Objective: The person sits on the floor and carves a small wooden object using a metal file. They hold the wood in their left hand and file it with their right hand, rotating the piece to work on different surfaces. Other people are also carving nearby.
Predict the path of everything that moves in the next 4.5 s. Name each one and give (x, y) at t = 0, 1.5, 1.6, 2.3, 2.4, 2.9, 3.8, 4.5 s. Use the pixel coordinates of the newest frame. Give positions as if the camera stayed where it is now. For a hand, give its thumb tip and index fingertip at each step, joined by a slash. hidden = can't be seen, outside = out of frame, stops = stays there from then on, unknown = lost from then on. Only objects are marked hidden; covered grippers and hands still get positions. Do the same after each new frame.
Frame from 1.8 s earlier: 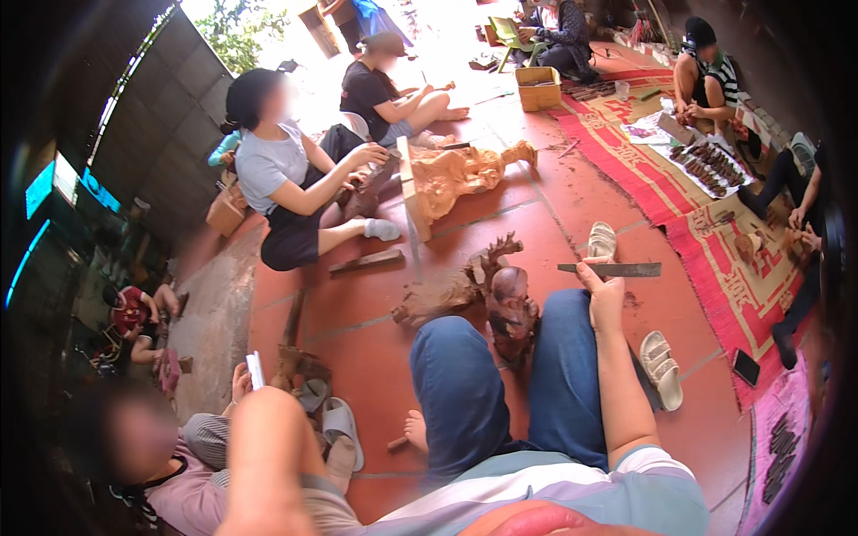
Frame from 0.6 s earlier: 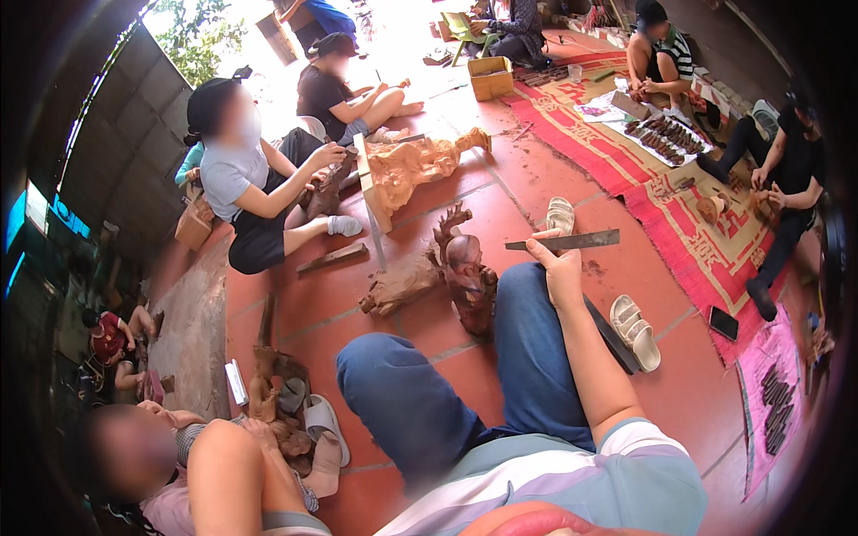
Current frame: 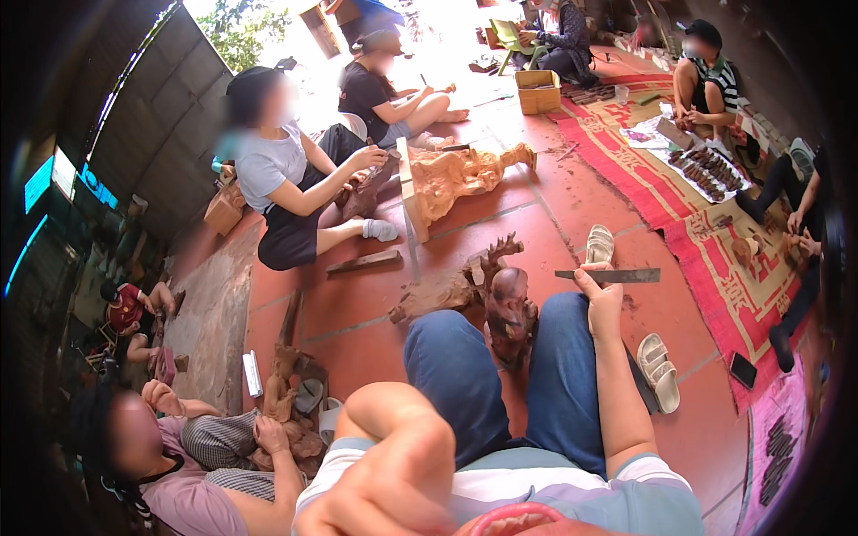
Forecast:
flat metal file: (609, 276) (602, 277) (606, 277) (630, 273) (634, 276) (647, 285) (627, 258) (583, 246)
dark reddish-brown wooden figurine: (509, 312) (509, 312) (509, 312) (518, 313) (518, 314) (513, 340) (532, 299) (533, 301)
left hand: outside (612, 405)/(622, 393) (601, 375)/(613, 360) (534, 297)/(515, 261) (532, 305)/(517, 267) (524, 318)/(501, 284) (548, 279)/(512, 223) (546, 292)/(497, 244)
right hand: (577, 271)/(583, 270) (572, 272)/(576, 271) (577, 270)/(579, 270) (599, 269)/(601, 264) (601, 271)/(604, 265) (614, 273)/(615, 265) (583, 258)/(590, 250) (543, 262)/(549, 257)

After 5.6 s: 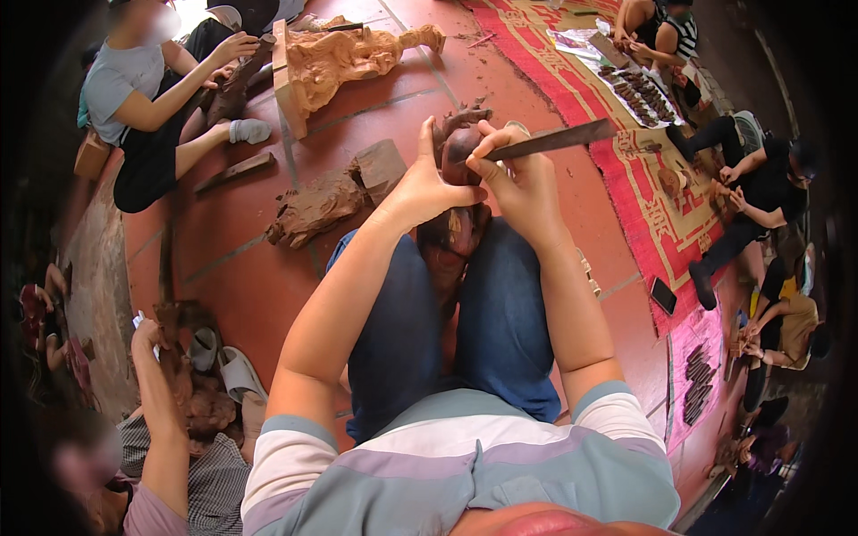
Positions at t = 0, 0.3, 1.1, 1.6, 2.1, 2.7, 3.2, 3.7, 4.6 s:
flat metal file: (546, 142) (544, 142) (551, 110) (507, 120) (481, 181) (488, 192) (525, 133) (520, 119) (534, 121)
left hand: (481, 195)/(424, 123) (482, 191)/(424, 123) (481, 210)/(412, 141) stops
right hand: (494, 137)/(502, 134) (493, 144)/(501, 140) (468, 157)/(472, 147) (469, 171)/(469, 161) (473, 180)/(476, 178) (471, 183)/(470, 175) (478, 170)/(477, 161) (475, 163)/(479, 155) (478, 157)/(483, 148)

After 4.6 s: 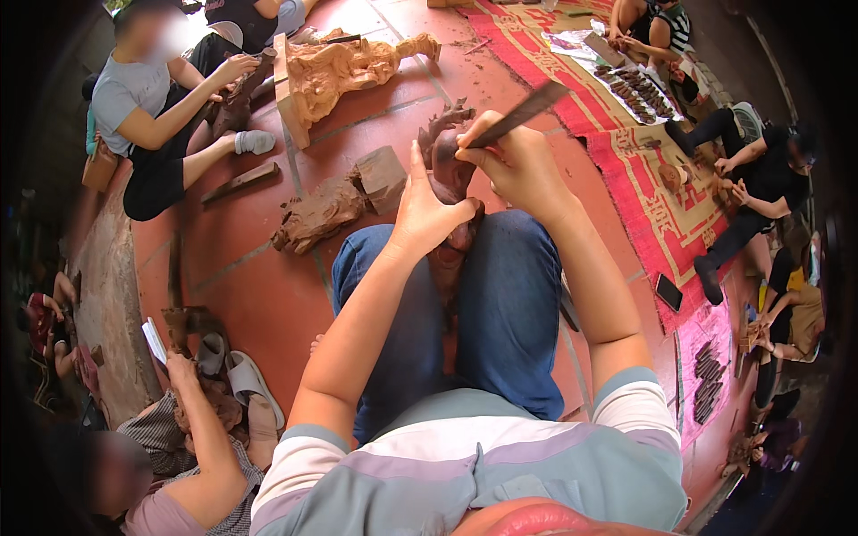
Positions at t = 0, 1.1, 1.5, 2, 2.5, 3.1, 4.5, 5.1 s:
flat metal file: (516, 118) (472, 165) (470, 129) (487, 136) (476, 98) (477, 94) (525, 116) (484, 133)
dark reddish-brown wooden figurine: (453, 196) (451, 201) (452, 199) (453, 197) (455, 193) (453, 194) (453, 223) (456, 226)
left hand: (475, 206)/(406, 146) (478, 204)/(410, 144) (478, 202)/(408, 142) (479, 203)/(408, 144) (478, 202)/(407, 142) (480, 202)/(408, 142) (479, 212)/(434, 139) (477, 214)/(440, 139)
right hand: (464, 156)/(469, 147) (455, 167)/(455, 161) (453, 167)/(449, 158) (448, 165)/(451, 155) (448, 154)/(451, 144) (450, 150)/(454, 139) (468, 162)/(466, 149) (464, 171)/(464, 159)

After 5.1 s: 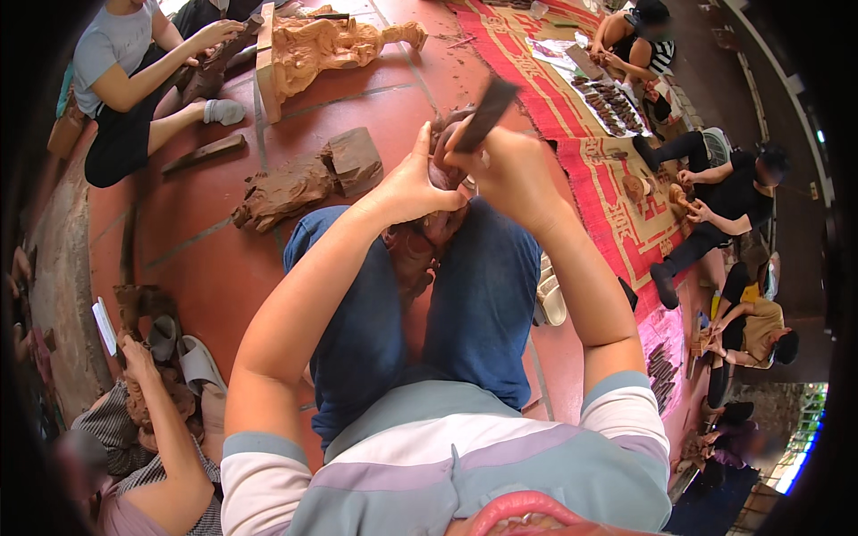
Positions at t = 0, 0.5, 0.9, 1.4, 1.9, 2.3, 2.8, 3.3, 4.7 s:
flat metal file: (484, 119) (495, 149) (480, 144) (512, 133) (522, 115) (494, 164) (516, 154) (504, 155) (492, 116)
dark reddish-brown wooden figurine: (436, 210) (439, 197) (439, 198) (440, 197) (439, 194) (441, 194) (440, 191) (437, 191) (440, 200)

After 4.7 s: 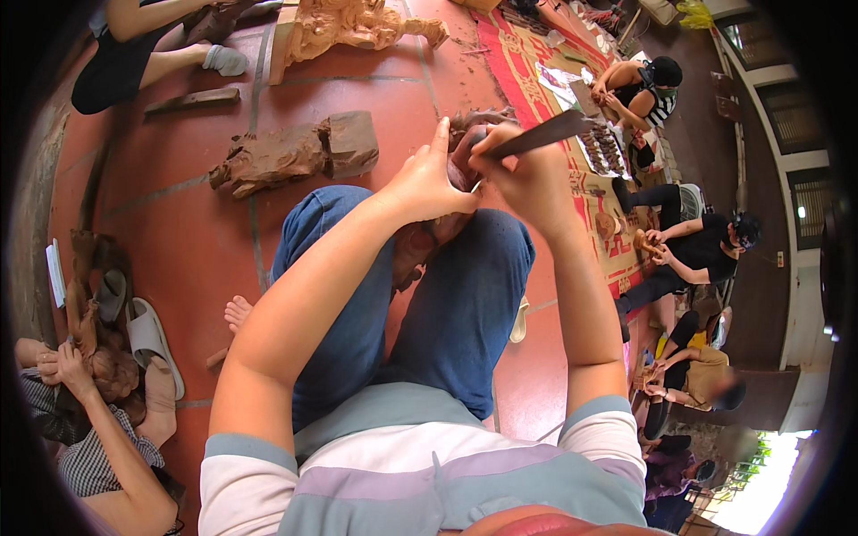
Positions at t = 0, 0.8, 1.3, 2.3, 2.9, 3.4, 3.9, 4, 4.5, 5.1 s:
flat metal file: (531, 138) (552, 163) (565, 145) (554, 188) (549, 196) (560, 196) (560, 188) (579, 199) (562, 175) (554, 168)
dark reddish-brown wooden figurine: (445, 204) (447, 200) (448, 197) (444, 193) (445, 194) (435, 189) (439, 182) stops
right hand: (483, 155)/(488, 148) (483, 160)/(488, 150) (489, 157)/(496, 150) (495, 162)/(504, 161) (505, 165)/(513, 167) (506, 162)/(512, 164) (507, 162)/(513, 159) (522, 161)/(527, 160) (507, 153)/(511, 152) (495, 154)/(499, 150)

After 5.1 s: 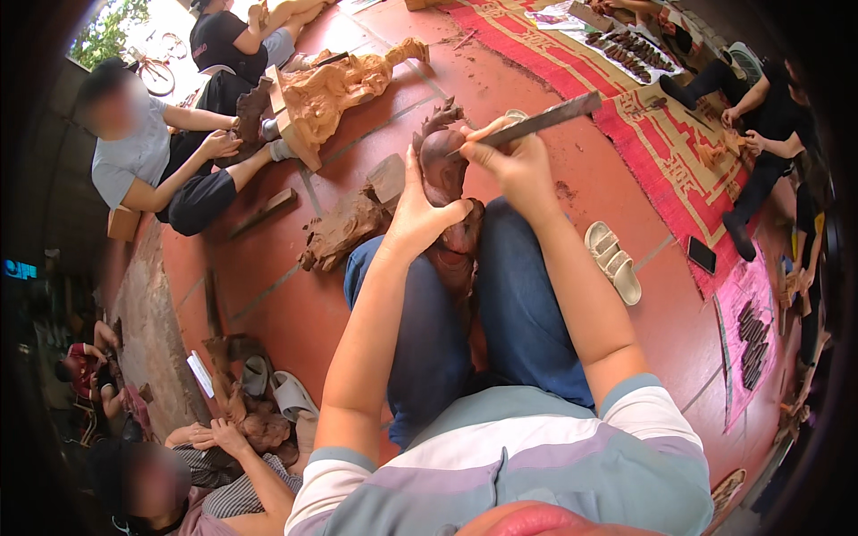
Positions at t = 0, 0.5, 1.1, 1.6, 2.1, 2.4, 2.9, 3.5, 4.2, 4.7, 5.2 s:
flat metal file: (534, 125) (563, 134) (558, 137) (535, 127) (535, 125) (532, 119) (574, 126) (572, 178) (522, 211) (514, 186) (568, 172)
dark reddish-brown wooden figurine: (449, 196) (452, 198) (448, 197) (446, 196) (449, 195) (450, 191) (446, 195) (444, 240) (450, 220) (450, 213) (450, 211)
left hand: (468, 205)/(409, 150) (467, 207)/(408, 149) (464, 206)/(408, 149) (464, 204)/(409, 147) (466, 202)/(411, 148) (464, 198)/(424, 145) (473, 205)/(428, 162) (461, 256)/(416, 195) (467, 240)/(449, 177) (464, 231)/(445, 175) (467, 227)/(445, 174)
right hand: (469, 149)/(472, 143) (489, 132)/(493, 130) (479, 141)/(484, 134) (474, 145)/(481, 142) (479, 143)/(482, 137) (485, 131)/(485, 126) (526, 108)/(525, 105) (512, 157)/(512, 145) (480, 191)/(485, 183) (483, 172)/(491, 169) (494, 165)/(503, 161)

